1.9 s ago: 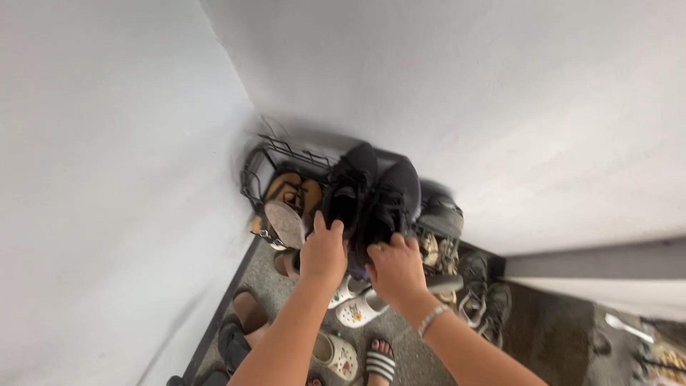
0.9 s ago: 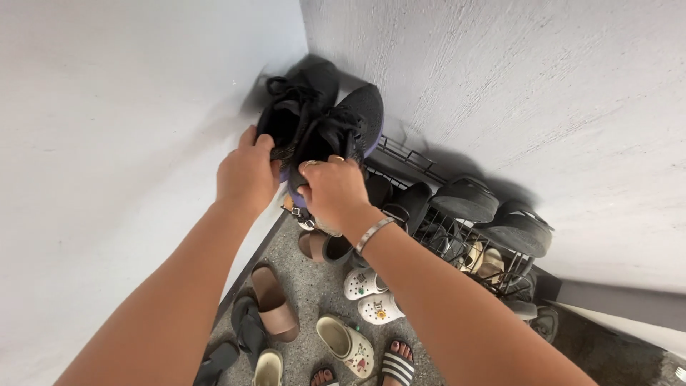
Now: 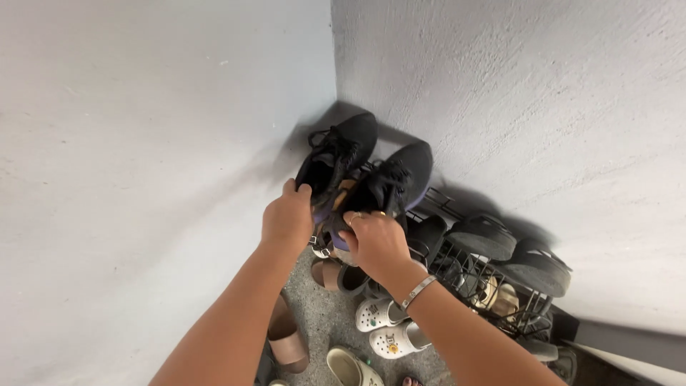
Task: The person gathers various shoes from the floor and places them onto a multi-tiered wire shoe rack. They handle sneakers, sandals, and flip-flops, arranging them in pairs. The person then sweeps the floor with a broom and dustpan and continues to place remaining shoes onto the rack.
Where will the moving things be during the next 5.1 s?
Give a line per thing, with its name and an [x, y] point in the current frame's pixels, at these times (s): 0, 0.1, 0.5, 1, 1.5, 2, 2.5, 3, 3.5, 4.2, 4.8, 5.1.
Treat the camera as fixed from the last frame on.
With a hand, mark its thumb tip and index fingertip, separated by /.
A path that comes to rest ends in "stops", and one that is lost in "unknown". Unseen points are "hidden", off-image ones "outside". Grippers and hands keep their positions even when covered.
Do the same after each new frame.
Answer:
black sneaker with purple sole: [336, 161] [325, 151] [335, 153] [334, 157] [327, 151] [330, 155] [322, 162] [322, 162] [322, 162] hidden hidden hidden
black sneaker with purple sole: [388, 191] [370, 182] [375, 180] [375, 178] [373, 174] [376, 176] [371, 179] [371, 179] [371, 179] hidden hidden hidden
white clog with clover charm: [378, 314] [378, 314] [378, 314] [378, 314] [378, 314] [378, 314] [378, 314] [378, 314] [378, 314] [390, 316] [422, 372] [422, 372]
white clog with sunflower charm: [399, 340] [399, 340] [399, 340] [399, 340] [399, 340] [399, 340] [399, 340] [399, 340] [399, 340] [405, 357] outside outside
left hand: [307, 207]/[304, 197] [312, 207]/[304, 195] [308, 206]/[304, 192] [312, 215]/[306, 198] [298, 206]/[294, 192] [313, 211]/[302, 183] [369, 258]/[361, 227] outside/[411, 368] outside/[374, 377] [375, 328]/[369, 315] [383, 292]/[366, 289] [371, 277]/[361, 275]
right hand: [347, 235]/[349, 223] [344, 232]/[344, 219] [341, 233]/[345, 223] [337, 237]/[350, 208] [336, 233]/[343, 208] [334, 237]/[345, 193] [423, 264]/[443, 217] outside/[465, 371] outside/[429, 367] [392, 329]/[400, 328] [416, 318]/[418, 317] [413, 295]/[428, 299]

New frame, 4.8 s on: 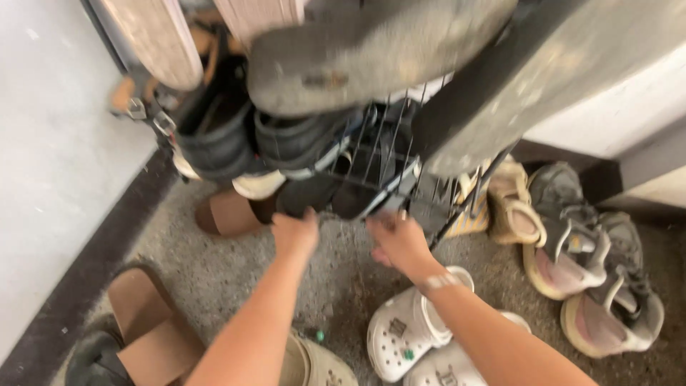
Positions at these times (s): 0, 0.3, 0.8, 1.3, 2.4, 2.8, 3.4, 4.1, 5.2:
pair of black flip-flops: [384, 161] [392, 156] [386, 152] [364, 175] [297, 286] [283, 267] [257, 260] [252, 267] [290, 268]
black slide with white stripes: [356, 196] [356, 196] [356, 196] [356, 196] [356, 196] [388, 171] [372, 212] [379, 193] [378, 193]
left hand: [310, 210]/[286, 219] [294, 204]/[282, 213] [305, 222]/[299, 236] [312, 223]/[323, 240] [287, 310]/[292, 305] [276, 291]/[279, 286] [255, 283]/[257, 280] [252, 290]/[250, 285] [280, 316]/[284, 307]
right hand: [370, 222]/[376, 227] [357, 190]/[385, 199] [356, 209]/[367, 222] [345, 215]/[349, 222] [372, 258]/[393, 251] [383, 205]/[382, 213] [363, 263]/[365, 260] [369, 223]/[381, 227] [319, 323]/[313, 303]

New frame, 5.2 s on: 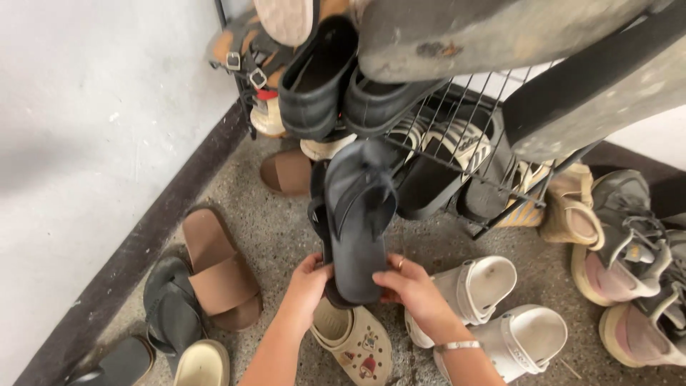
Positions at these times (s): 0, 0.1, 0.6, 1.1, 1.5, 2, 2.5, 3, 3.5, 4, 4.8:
pair of black flip-flops: [356, 223] [356, 224] [344, 222] [310, 227] [310, 221] [279, 213] [261, 219] [269, 234] [317, 270] stops
black slide with white stripes: [439, 169] [439, 169] [439, 169] [441, 165] [420, 148] [369, 211] [353, 178] [373, 193] [388, 221] [375, 231] [380, 150]
left hand: [339, 264]/[341, 258] [336, 262]/[343, 256] [352, 249]/[340, 248] [317, 254]/[282, 263] [318, 247]/[315, 241] [293, 242]/[265, 245] [269, 245]/[273, 243] [278, 257]/[282, 256] [279, 253]/[256, 257] [331, 243]/[325, 227] [362, 151]/[335, 140]
right hand: [374, 275]/[367, 259] [376, 277]/[367, 262] [372, 264]/[382, 244] [429, 202]/[434, 205] [390, 192]/[393, 194] [422, 242]/[419, 232] [422, 164]/[435, 177] [438, 189]/[447, 187] [458, 208]/[457, 200] [433, 209]/[416, 214] [389, 166]/[416, 152]

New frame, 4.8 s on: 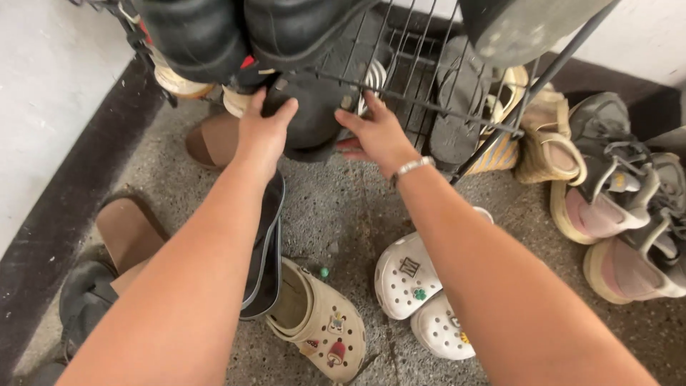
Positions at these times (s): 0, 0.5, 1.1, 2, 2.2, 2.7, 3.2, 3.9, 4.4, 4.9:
pair of black flip-flops: [266, 252] [266, 252] [266, 252] [247, 236] [250, 233] [355, 281] [425, 190] [419, 141] [407, 94] [407, 99]
black slide with white stripes: [319, 91] [319, 95] [337, 88] [347, 83] [347, 83] [347, 83] [347, 83] [340, 71] [330, 71] [339, 68]
left hand: [298, 97]/[265, 88] [288, 96]/[282, 122] [307, 109]/[309, 126] [243, 266]/[252, 286] [245, 261]/[247, 270] [312, 369]/[329, 330] [288, 135]/[307, 180] [296, 103]/[294, 119] [296, 96]/[295, 109] [302, 96]/[307, 110]
right hand: [333, 112]/[368, 94] [366, 74]/[409, 76] [376, 52]/[381, 43] [304, 221]/[323, 207] [291, 226]/[320, 217] [359, 303]/[379, 271] [414, 217]/[452, 181] [400, 165]/[422, 156] [398, 115]/[425, 114] [385, 142]/[417, 121]

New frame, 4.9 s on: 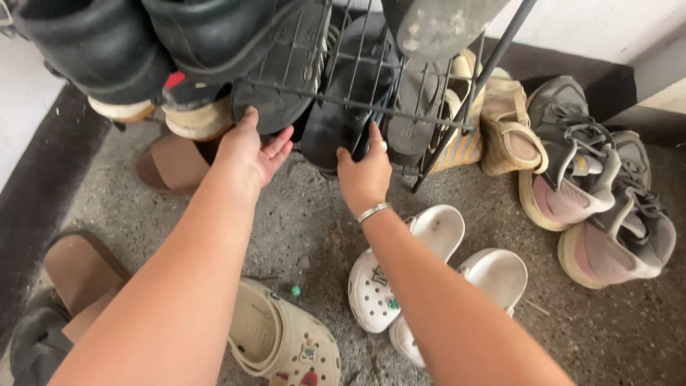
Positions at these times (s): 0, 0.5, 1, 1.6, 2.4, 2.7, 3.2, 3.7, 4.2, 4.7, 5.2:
pair of black flip-flops: [349, 102] [352, 136] stops
black slide with white stripes: [281, 75] [277, 98] stops
gray and pink sneaker: [566, 153] [566, 153] [566, 153] [599, 196] [299, 168] [310, 74] [296, 20] [293, 26] hidden hidden hidden
gray and pink sneaker: [616, 217] [616, 217] [623, 206] outside [498, 202] [487, 127] [460, 156] [487, 149] [495, 146] [506, 150] [516, 148]
dark thick-soled sandal: [442, 27] [442, 27] [442, 27] [442, 27] [442, 27] [442, 27] [442, 27] [442, 27] [442, 27] outside outside
left hand: [249, 107]/[260, 121] [320, 200]/[310, 202] [402, 190]/[388, 175] [350, 160]/[340, 168] [324, 218]/[297, 223] [327, 93]/[320, 143] [324, 12]/[254, 76] [252, 68]/[271, 86] [350, 56]/outside outside unknown
right hand: [342, 148]/[375, 123] [473, 221]/[489, 204] [600, 231]/[603, 183] [637, 197]/[670, 154] [421, 339]/[392, 284] [449, 206]/[414, 148] [447, 286]/[402, 181] [453, 245]/[430, 244] [462, 273]/[433, 265] [439, 270]/[453, 292] [440, 288]/[453, 293]

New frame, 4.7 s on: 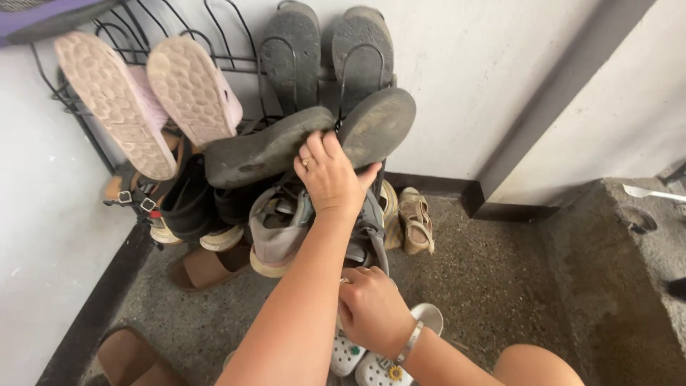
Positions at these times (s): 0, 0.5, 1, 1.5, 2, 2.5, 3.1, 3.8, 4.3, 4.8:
gray and pink sneaker: [279, 225] [279, 225] [279, 225] [286, 216] [291, 211] [304, 194] stops
gray and pink sneaker: [364, 244] [366, 244] [354, 223] [347, 218] [355, 215] [354, 206] [365, 205] stops
dark thick-soled sandal: [375, 129] [374, 105] [373, 82] [372, 84] [379, 109] [379, 109] [379, 109] [379, 109] [379, 109] hidden
black rubber clog: [187, 202] [187, 202] [187, 202] [187, 202] [187, 202] [187, 202] [194, 192] [221, 168] [221, 171] [236, 173]
black rubber clog: [233, 204] [233, 204] [233, 204] [233, 204] [233, 204] [233, 204] [224, 191] [253, 198] stops
left hand: [377, 165]/[332, 140] [397, 138]/[340, 76] [404, 84]/[334, 33] [406, 90]/[334, 33] [320, 256]/[285, 212] [320, 205]/[297, 189] [195, 225]/[162, 198] [219, 195]/[211, 192] [210, 199]/[203, 194] outside/[134, 374]
right hand: [345, 300]/[350, 308] [345, 307]/[352, 310] [339, 249]/[340, 263] [338, 239]/[329, 238] [340, 236]/[354, 210] [341, 216]/[349, 195] [195, 232]/[233, 185] [257, 209]/[267, 196] [249, 230]/[259, 196] [219, 322]/[200, 278]

